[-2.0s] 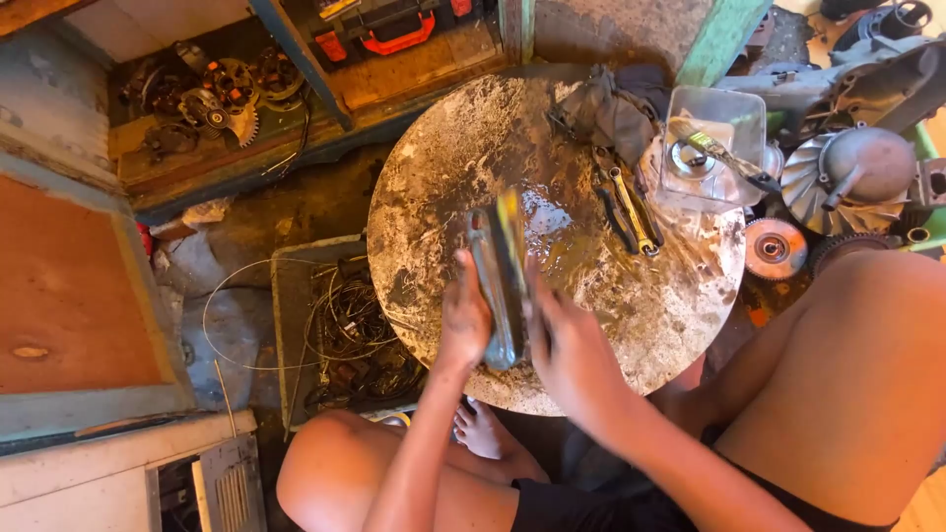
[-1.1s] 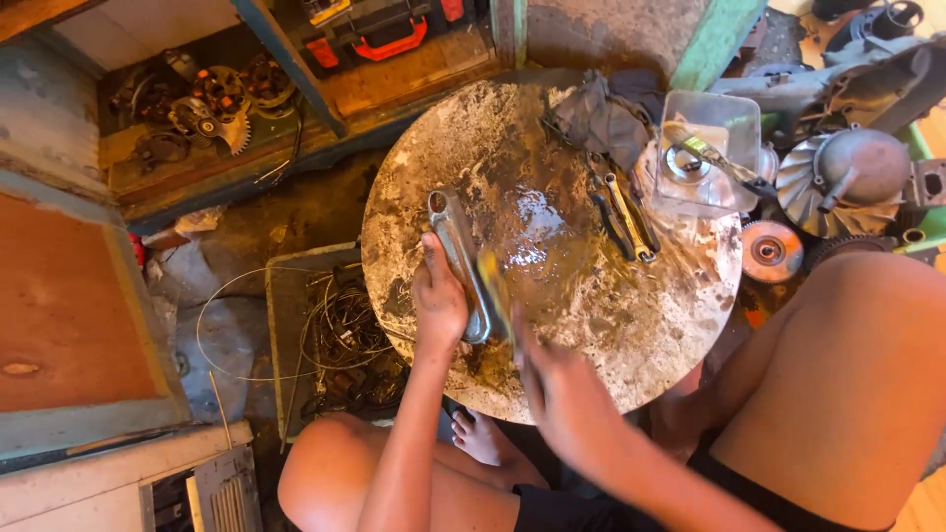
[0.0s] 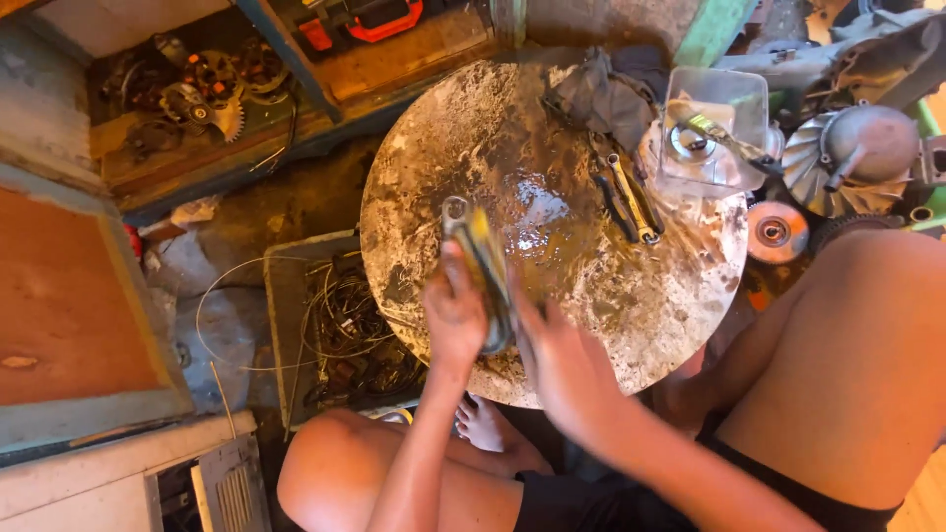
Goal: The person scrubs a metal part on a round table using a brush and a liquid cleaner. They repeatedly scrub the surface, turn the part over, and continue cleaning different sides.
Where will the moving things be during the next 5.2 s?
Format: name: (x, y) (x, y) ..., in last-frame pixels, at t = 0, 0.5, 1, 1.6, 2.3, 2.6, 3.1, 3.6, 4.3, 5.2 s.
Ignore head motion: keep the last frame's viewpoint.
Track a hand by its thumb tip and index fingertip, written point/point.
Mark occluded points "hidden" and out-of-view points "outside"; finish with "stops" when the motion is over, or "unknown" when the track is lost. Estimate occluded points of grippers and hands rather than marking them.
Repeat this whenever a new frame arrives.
oblong metal cover: (476, 275) (475, 264) (466, 256) (492, 269) (476, 264) (477, 273) (476, 268) (510, 285) (470, 274) (502, 282)
yellow and black scrub brush: (494, 263) (505, 313) (501, 334) (496, 217) (491, 322) (507, 280) (513, 312) (536, 247) (512, 320) (523, 245)
left hand: (448, 253)/(484, 284) (453, 239)/(475, 282) (437, 235)/(469, 270) (471, 239)/(517, 245) (447, 238)/(488, 260) (440, 238)/(499, 228) (452, 239)/(491, 271) (494, 238)/(527, 299) (441, 245)/(488, 263) (479, 240)/(524, 264)
right hand: (530, 328)/(513, 273) (534, 376)/(520, 316) (523, 394)/(512, 339) (523, 282)/(509, 253) (514, 395)/(506, 328) (537, 352)/(525, 290) (532, 374)/(527, 309) (535, 312)/(532, 253) (535, 381)/(513, 349) (530, 285)/(521, 304)

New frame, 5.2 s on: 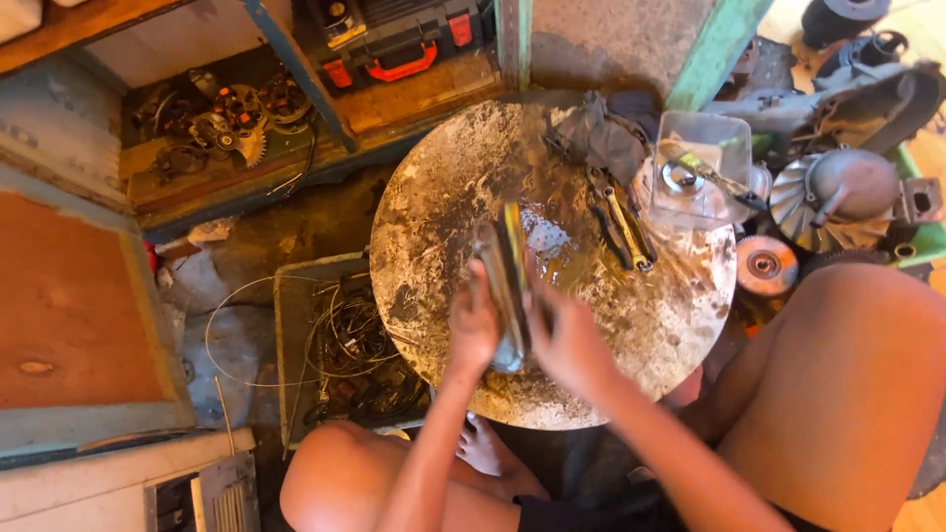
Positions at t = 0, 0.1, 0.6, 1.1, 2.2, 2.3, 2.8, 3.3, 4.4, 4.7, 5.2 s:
oblong metal cover: (498, 299) (495, 298) (465, 282) (453, 294) (479, 306) (455, 290) (485, 301) (490, 324) (504, 345) (506, 349) (514, 342)
yellow and black scrub brush: (519, 265) (515, 250) (498, 311) (491, 349) (503, 293) (497, 343) (483, 352) (531, 258) (540, 283) (542, 293) (548, 301)
left hand: (478, 258)/(519, 283) (485, 249)/(518, 273) (447, 246)/(475, 277) (423, 267)/(469, 286) (444, 265)/(493, 264) (426, 260)/(472, 265) (460, 273)/(473, 262) (464, 289)/(485, 273) (476, 332)/(500, 296) (483, 339)/(505, 295) (499, 337)/(513, 297)
right hand: (524, 301)/(516, 320) (524, 299)/(521, 320) (516, 364)/(505, 360) (519, 410)/(500, 350) (536, 365)/(513, 312) (521, 405)/(506, 344) (533, 413)/(498, 355) (580, 307)/(543, 270) (577, 331)/(555, 306) (586, 341)/(567, 333) (585, 345)/(555, 311)

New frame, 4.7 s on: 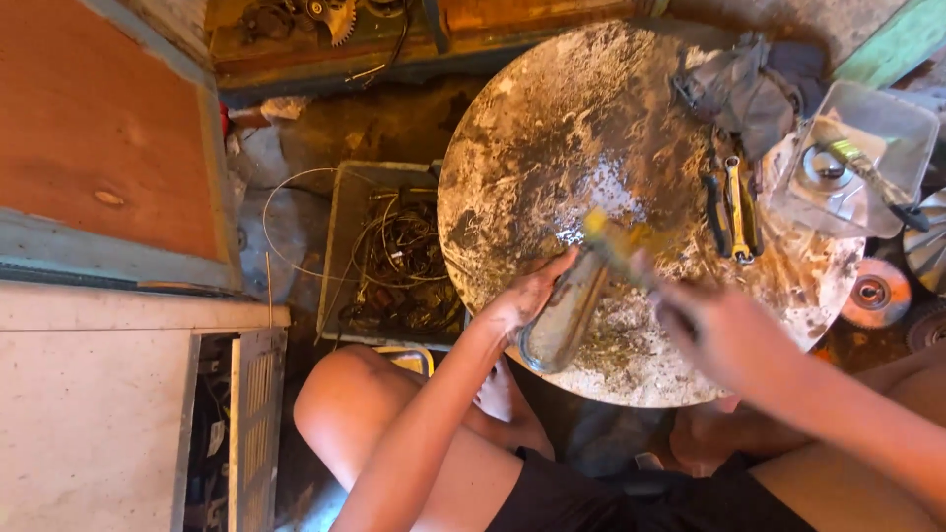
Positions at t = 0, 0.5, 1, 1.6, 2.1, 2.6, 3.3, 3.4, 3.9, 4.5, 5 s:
oblong metal cover: (566, 307) (574, 303) (582, 304) (598, 316) (621, 296) (578, 246) (556, 240) (570, 242) (523, 210) (543, 223) (564, 238)
yellow and black scrub brush: (631, 260) (637, 271) (597, 335) (681, 241) (702, 228) (617, 285) (575, 240) (582, 221) (559, 278) (584, 286) (605, 264)
left hand: (546, 292)/(580, 253) (560, 294)/(586, 256) (585, 274)/(598, 266) (613, 287)/(616, 286) (625, 308)/(608, 295) (528, 224)/(584, 222) (521, 210)/(571, 207) (544, 198)/(557, 183) (511, 197)/(514, 167) (546, 201)/(538, 170) (567, 207)/(562, 185)
right hand: (667, 324)/(646, 310) (664, 329)/(642, 284) (649, 377)/(613, 345) (679, 293)/(683, 277) (682, 291)/(713, 317) (632, 332)/(632, 323) (619, 315)/(602, 295) (618, 303)/(596, 279) (595, 339)/(576, 313) (621, 318)/(605, 308) (669, 330)/(616, 286)

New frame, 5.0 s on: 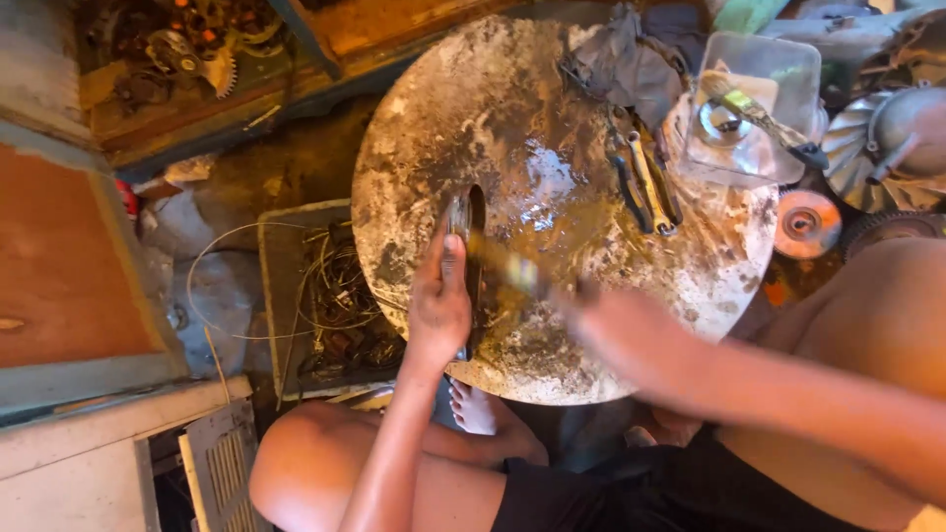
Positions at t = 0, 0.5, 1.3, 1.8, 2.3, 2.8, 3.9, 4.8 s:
oblong metal cover: (469, 263) (474, 266) (476, 255) (455, 240) (427, 229) (434, 228) (490, 235) (463, 234)
yellow and black scrub brush: (523, 273) (528, 327) (517, 338) (512, 342) (496, 314) (483, 284) (511, 234) (488, 249)
left hand: (456, 236)/(458, 205) (460, 243)/(474, 213) (461, 235)/(472, 197) (432, 227)/(459, 203) (384, 218)/(433, 205) (398, 205)/(451, 205) (463, 222)/(478, 195) (448, 254)/(434, 206)
right hand: (600, 327)/(539, 293) (595, 360)/(570, 351) (582, 366)/(551, 355) (564, 382)/(546, 366) (533, 351)/(522, 332) (516, 315)/(501, 311) (538, 302)/(521, 278) (532, 291)/(520, 274)

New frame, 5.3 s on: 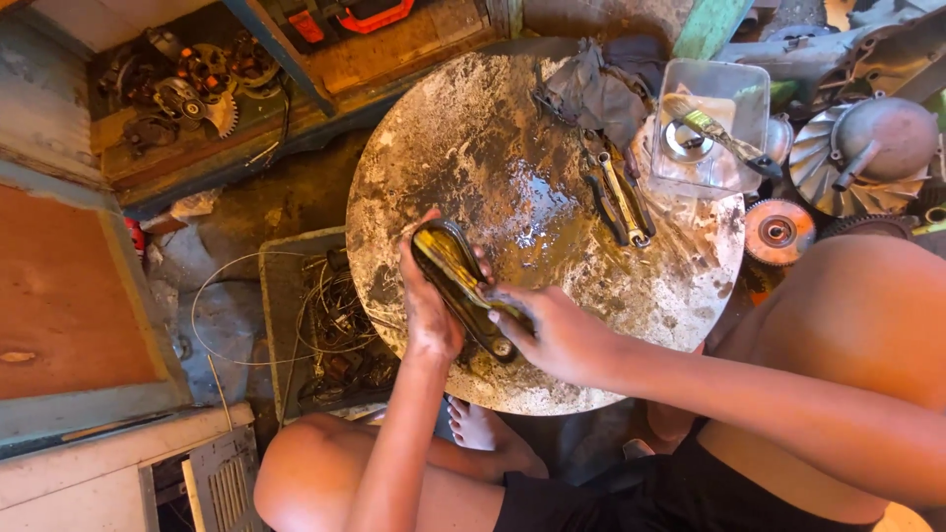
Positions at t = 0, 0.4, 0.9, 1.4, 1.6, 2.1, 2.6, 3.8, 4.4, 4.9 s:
oblong metal cover: (460, 293) (459, 281) (453, 279) (470, 280) (446, 266) (455, 249) (453, 214) (433, 252) (445, 235) (454, 218)
yellow and black scrub brush: (473, 287) (472, 282) (476, 281) (478, 266) (484, 285) (456, 209) (473, 178) (509, 238) (519, 199) (514, 208)
left hand: (393, 240)/(436, 214) (393, 235)/(422, 207) (387, 231)/(404, 209) (402, 233)/(423, 208) (372, 224)/(385, 196) (355, 166)/(377, 138) (407, 87)/(421, 133) (456, 154)/(453, 163) (446, 133)/(451, 149) (413, 111)/(417, 127)
right hand: (504, 330)/(488, 317) (526, 334)/(498, 311) (531, 335)/(503, 316) (519, 314)/(499, 289) (543, 336)/(511, 304) (518, 276)/(486, 250) (536, 237)/(503, 210) (598, 269)/(589, 274) (585, 252)/(572, 244) (575, 247)/(556, 236)

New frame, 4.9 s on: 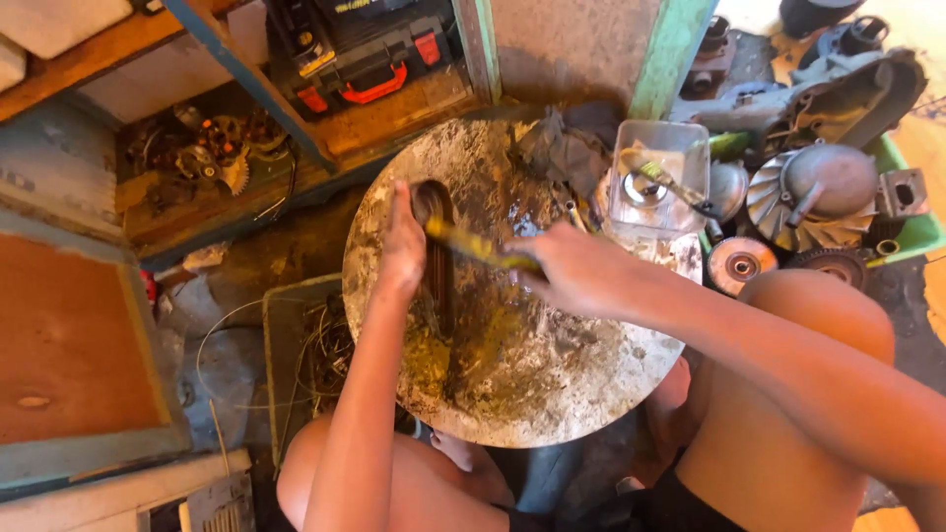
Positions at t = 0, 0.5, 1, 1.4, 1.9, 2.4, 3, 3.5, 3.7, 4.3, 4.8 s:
oblong metal cover: (436, 259) (402, 237) (422, 243) (445, 243) (449, 238) (433, 237) (449, 261) (429, 259) (422, 261) (409, 250) (403, 250)
yellow and black scrub brush: (482, 248) (457, 260) (450, 263) (448, 229) (458, 208) (496, 202) (468, 234) (468, 227) (468, 250) (576, 220) (583, 221)
left hand: (398, 170)/(405, 181) (335, 181)/(365, 195) (355, 194)/(409, 186) (378, 186)/(438, 174) (383, 157)/(418, 146) (391, 199)/(372, 177) (395, 167)/(410, 198) (396, 177)/(443, 194) (382, 185)/(428, 196) (385, 195)/(414, 200) (379, 196)/(409, 199)
right hand: (535, 280)/(521, 271) (512, 300)/(492, 276) (498, 303)/(474, 277) (502, 284)/(472, 256) (533, 262)/(489, 229) (550, 241)/(526, 209) (508, 271)/(498, 241) (503, 272)/(495, 244) (503, 296)/(491, 270) (584, 255)/(587, 228) (609, 257)/(607, 228)

